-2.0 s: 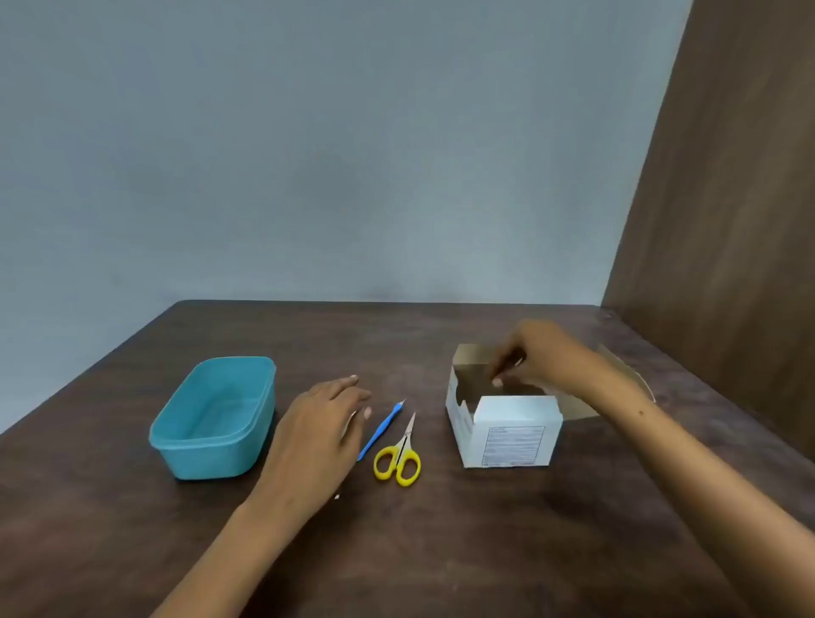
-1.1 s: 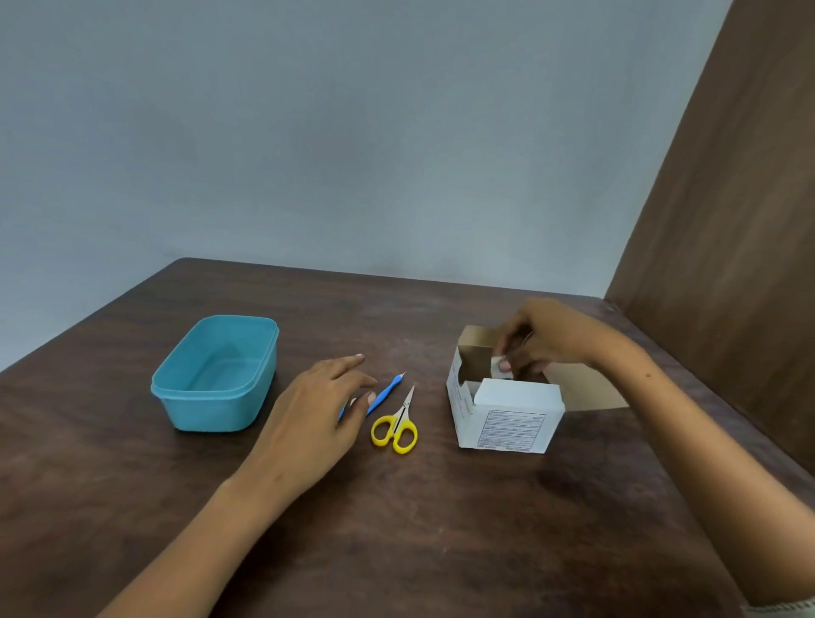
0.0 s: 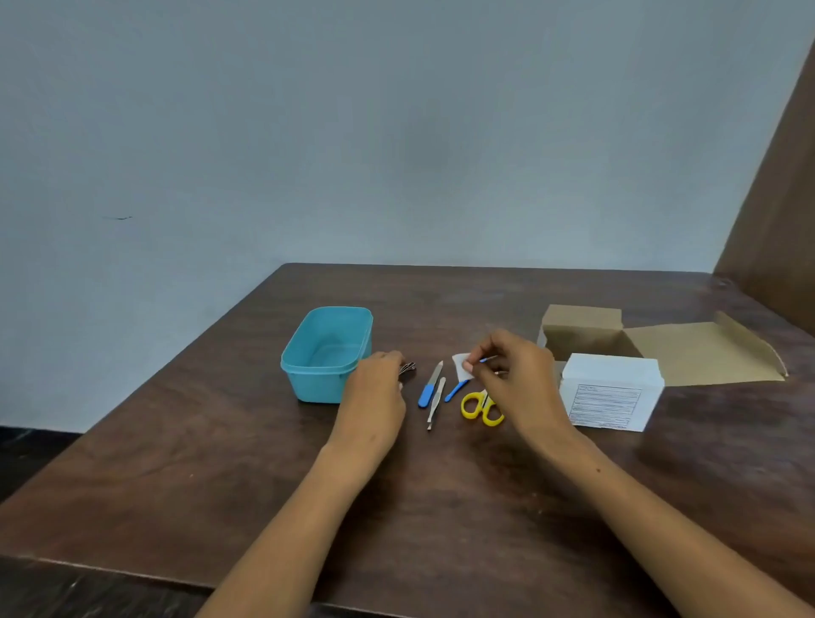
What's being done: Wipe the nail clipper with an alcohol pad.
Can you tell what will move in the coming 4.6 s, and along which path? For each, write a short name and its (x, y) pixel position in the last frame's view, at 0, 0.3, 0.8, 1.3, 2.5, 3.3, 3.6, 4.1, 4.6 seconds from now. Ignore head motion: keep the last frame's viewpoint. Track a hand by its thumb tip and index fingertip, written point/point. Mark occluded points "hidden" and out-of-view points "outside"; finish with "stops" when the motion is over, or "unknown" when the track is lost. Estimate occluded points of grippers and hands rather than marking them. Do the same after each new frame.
white alcohol pad: (462, 366) (456, 373) (456, 370) (455, 357) (465, 362) (446, 360) (454, 357) (461, 356) (468, 338)
silver nail clipper: (407, 371) (411, 372) (423, 367) (443, 359) (448, 352) (443, 362) (449, 365) (453, 369) (449, 358)
left hand: (397, 374)/(405, 352) (399, 374)/(407, 373) (406, 362)/(416, 360) (436, 356)/(434, 346) (453, 377)/(459, 352) (446, 365)/(462, 366) (451, 369)/(465, 367) (453, 374)/(469, 368) (446, 364)/(461, 359)
right hand: (470, 362)/(474, 363) (467, 369)/(458, 365) (468, 367)/(457, 362) (457, 354)/(460, 347) (452, 362)/(458, 352) (460, 363)/(440, 357) (466, 360)/(448, 353) (467, 356)/(453, 346) (482, 337)/(468, 323)

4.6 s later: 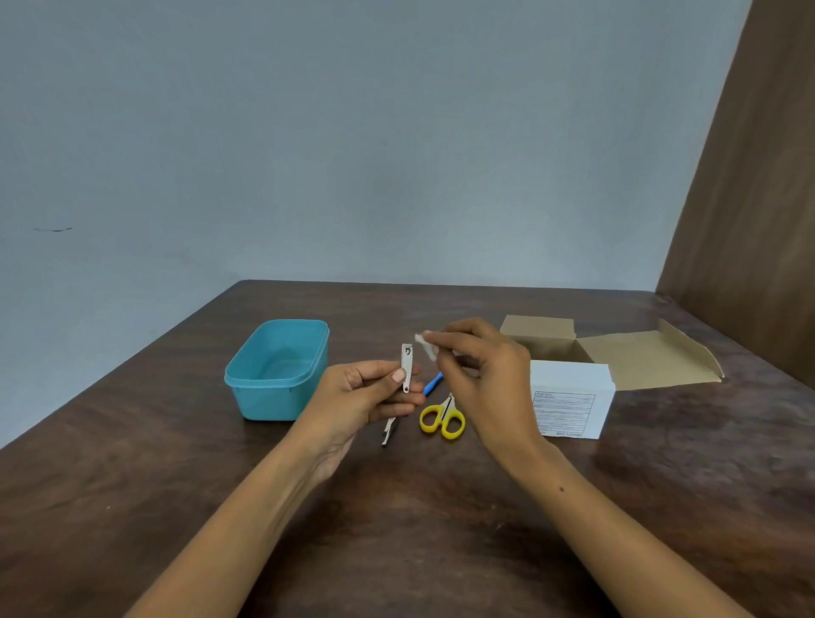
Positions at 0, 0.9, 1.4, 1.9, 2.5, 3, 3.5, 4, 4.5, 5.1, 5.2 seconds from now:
white alcohol pad: (425, 345) (407, 369) (400, 379) (405, 367) (415, 383) (412, 362) (406, 370) (410, 379) (398, 390) (405, 366) (403, 372)
silver nail clipper: (406, 367) (408, 369) (398, 371) (397, 376) (405, 372) (414, 384) (409, 373) (397, 370) (399, 371) stops
left hand: (403, 373)/(418, 368) (406, 374)/(421, 369) (419, 390)/(413, 386) (422, 394)/(419, 388) (410, 383)/(425, 383) (421, 400)/(433, 389) (419, 398)/(427, 383) (404, 374)/(417, 384) (399, 374)/(418, 383) (405, 373)/(424, 375) (405, 375)/(425, 377)
right hand: (440, 344)/(425, 331) (416, 373)/(401, 365) (415, 383)/(396, 379) (418, 369)/(400, 364) (423, 385)/(415, 386) (417, 371)/(405, 367) (413, 372)/(401, 368) (419, 375)/(409, 375) (408, 388)/(396, 381) (413, 376)/(399, 370) (416, 380)/(398, 377)

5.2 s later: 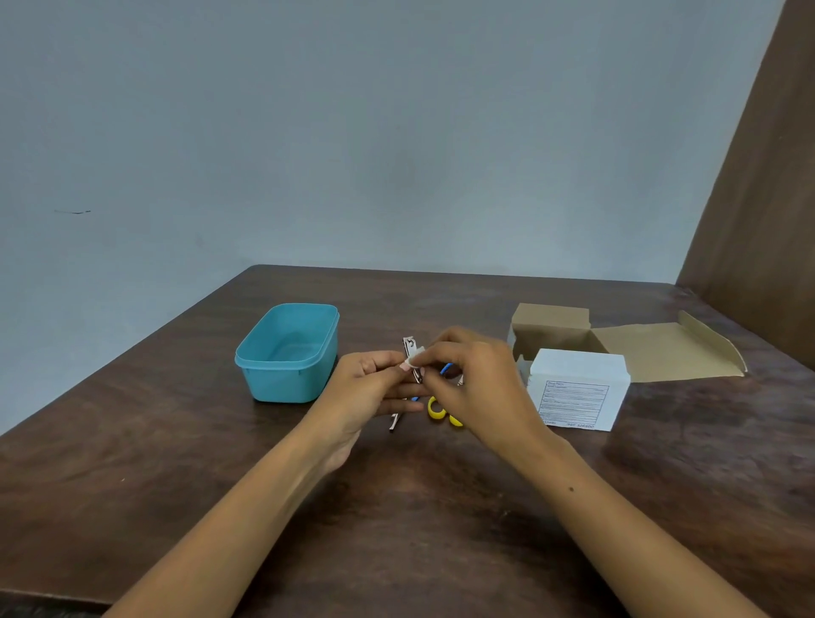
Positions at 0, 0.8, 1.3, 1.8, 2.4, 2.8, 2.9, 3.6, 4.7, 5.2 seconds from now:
white alcohol pad: (413, 357) (432, 352) (434, 346) (418, 355) (414, 349) (413, 349) (414, 361) (418, 355) (409, 373) (421, 375)
left hand: (414, 360)/(434, 363) (423, 367)/(434, 363) (423, 367)/(429, 361) (413, 361)/(425, 360) (406, 355)/(420, 350) (409, 358)/(424, 357) (407, 357)/(420, 355) (410, 359)/(421, 356) (409, 347)/(426, 346) (410, 347)/(428, 343)
right hand: (425, 366)/(407, 362) (436, 350)/(425, 344) (440, 341)/(438, 337) (425, 361)/(411, 350) (426, 356)/(411, 346) (426, 359)/(418, 354) (424, 366)/(420, 361) (430, 362)/(421, 358) (420, 366)/(418, 357) (421, 364)/(421, 358)

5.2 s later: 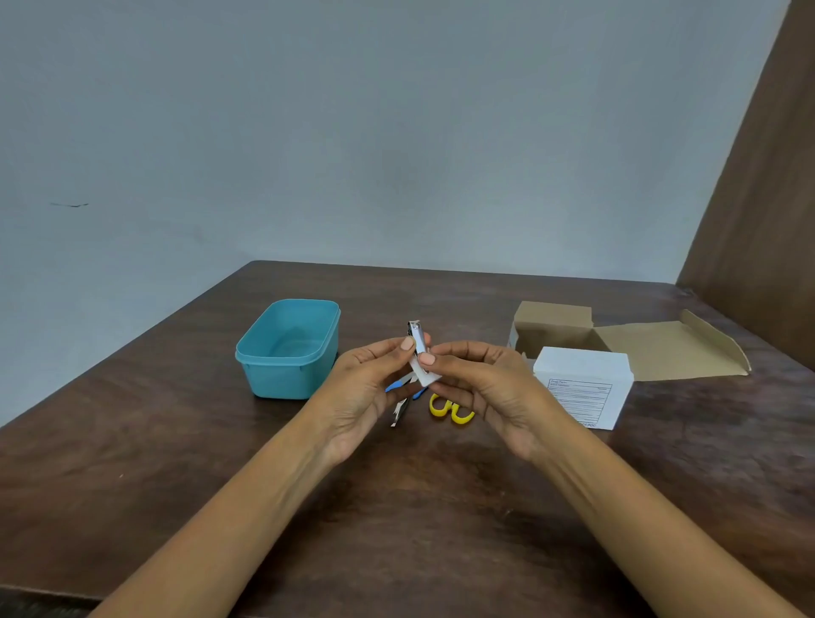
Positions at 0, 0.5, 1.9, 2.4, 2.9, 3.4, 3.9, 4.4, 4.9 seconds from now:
white alcohol pad: (424, 372) (406, 369) (434, 349) (431, 346) (439, 343) (438, 347) (422, 355) (424, 355) (423, 347)
silver nail clipper: (419, 345) (404, 344) (425, 365) stops
left hand: (413, 343)/(431, 340) (404, 342)/(418, 342) (428, 366)/(432, 356) (435, 387)/(435, 360) (429, 376)/(435, 360) (426, 372)/(436, 362) stops
right hand: (424, 361)/(424, 355) (420, 372)/(406, 365) (447, 350)/(438, 346) (444, 356)/(433, 351) (450, 342)/(450, 335) (450, 348)/(439, 343) (440, 361)/(431, 355) (437, 359)/(428, 356) (434, 355)/(427, 349)

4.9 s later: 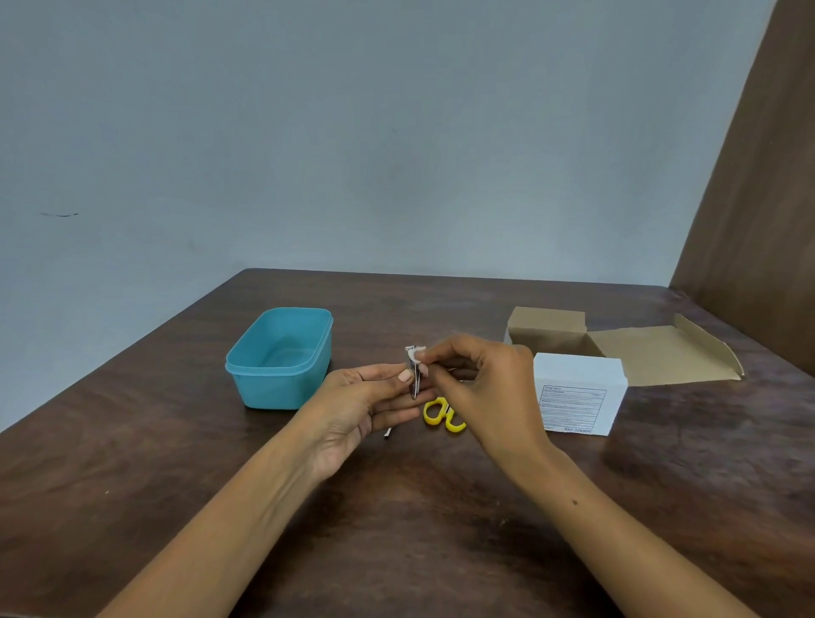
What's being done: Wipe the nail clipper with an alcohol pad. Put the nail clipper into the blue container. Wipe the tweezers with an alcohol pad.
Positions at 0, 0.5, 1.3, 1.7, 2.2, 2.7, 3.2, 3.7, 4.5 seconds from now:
white alcohol pad: (415, 356) (406, 373) (440, 352) (432, 351) (389, 356) (399, 364) (398, 367) (413, 359) (431, 364)
silver nail clipper: (415, 371) (404, 362) (417, 371) (413, 363) (288, 327) hidden hidden hidden hidden
metal tweezers: (388, 431) (388, 431) (388, 431) (388, 431) (388, 431) (388, 431) (388, 431) (388, 431) (404, 396)
left hand: (416, 377)/(428, 372) (406, 373)/(417, 370) (416, 382)/(417, 363) (410, 379)/(408, 360) (284, 341)/(281, 325) (288, 356)/(302, 349) (276, 372)/(287, 364) (308, 326)/(317, 323) (395, 409)/(390, 389)
right hand: (426, 363)/(420, 357) (425, 379)/(412, 375) (451, 349)/(448, 342) (437, 348)/(439, 348) (389, 351)/(395, 355) (399, 361)/(402, 365) (402, 366)/(401, 367) (411, 353)/(415, 359) (433, 356)/(431, 359)

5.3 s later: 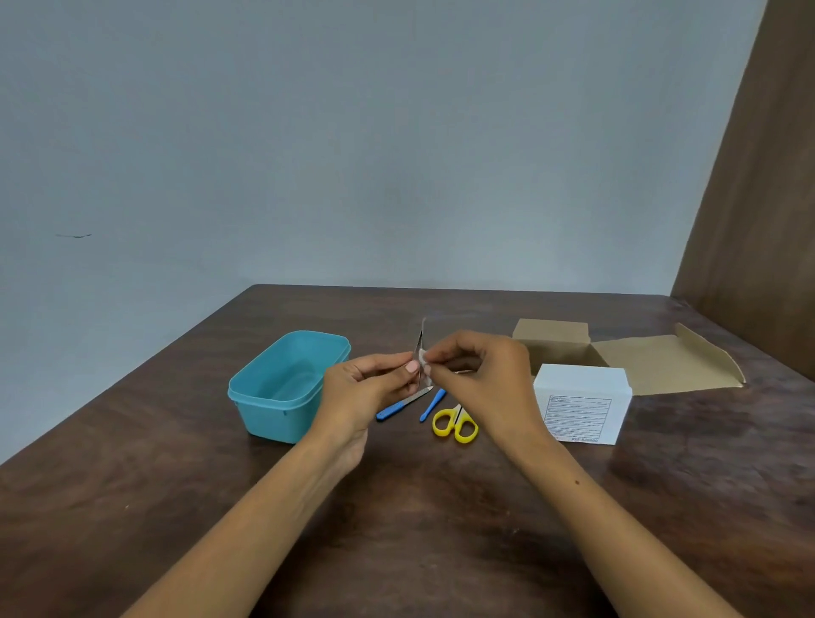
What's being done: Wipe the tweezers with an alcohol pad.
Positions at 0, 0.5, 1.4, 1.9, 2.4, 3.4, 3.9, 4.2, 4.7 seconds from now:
white alcohol pad: (424, 362) (422, 362) (445, 337) (443, 341) (421, 360) (415, 371) (417, 369) (426, 357) (421, 366)
metal tweezers: (420, 350) (420, 352) (428, 369) (427, 368) (417, 353) (425, 347) (425, 344) (428, 346) (415, 360)
left hand: (417, 370)/(419, 354) (414, 373)/(418, 358) (417, 382)/(424, 362) (417, 382)/(423, 362) (407, 370)/(416, 351) (406, 369)/(407, 342) (405, 366)/(395, 357) (411, 369)/(396, 358) (415, 351)/(415, 333)
right hand: (428, 363)/(424, 358) (429, 367)/(420, 362) (452, 344)/(440, 332) (449, 346)/(437, 336) (428, 365)/(424, 351) (411, 365)/(444, 350) (410, 362)/(450, 345) (419, 357)/(460, 339) (413, 376)/(444, 347)

